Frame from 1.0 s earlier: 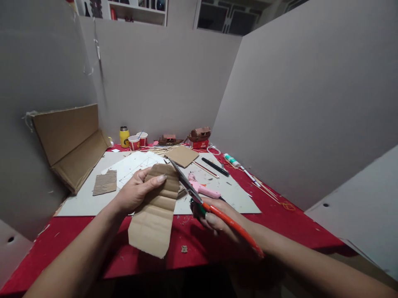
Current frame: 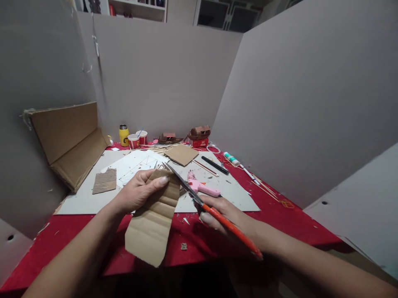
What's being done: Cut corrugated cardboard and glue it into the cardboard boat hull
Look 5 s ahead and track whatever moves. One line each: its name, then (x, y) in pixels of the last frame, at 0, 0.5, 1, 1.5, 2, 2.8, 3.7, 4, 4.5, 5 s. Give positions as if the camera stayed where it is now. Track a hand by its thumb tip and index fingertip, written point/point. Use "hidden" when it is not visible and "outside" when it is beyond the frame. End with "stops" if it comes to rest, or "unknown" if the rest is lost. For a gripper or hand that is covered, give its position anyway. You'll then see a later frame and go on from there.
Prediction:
rounded cardboard piece: (154, 216) (153, 223) (158, 207) (161, 205) (161, 207) (142, 158) (189, 178) (188, 174) (181, 190) (195, 162)
orange and green scissors: (201, 204) (205, 211) (207, 194) (197, 202) (199, 204) (213, 182) (218, 149) (230, 151) (226, 154) (259, 152)
left hand: (168, 179)/(171, 183) (171, 186)/(171, 191) (163, 171)/(168, 171) (162, 171)/(169, 168) (163, 171)/(169, 171) (133, 159)/(128, 149) (169, 191)/(186, 181) (173, 178)/(172, 166) (165, 168)/(172, 169) (156, 162)/(166, 164)
right hand: (198, 217)/(204, 220) (201, 224)/(218, 227) (206, 203)/(212, 215) (193, 215)/(194, 218) (192, 211)/(204, 220) (203, 199)/(215, 220) (199, 164)/(202, 162) (201, 169)/(209, 164) (203, 172)/(209, 168) (227, 156)/(231, 158)

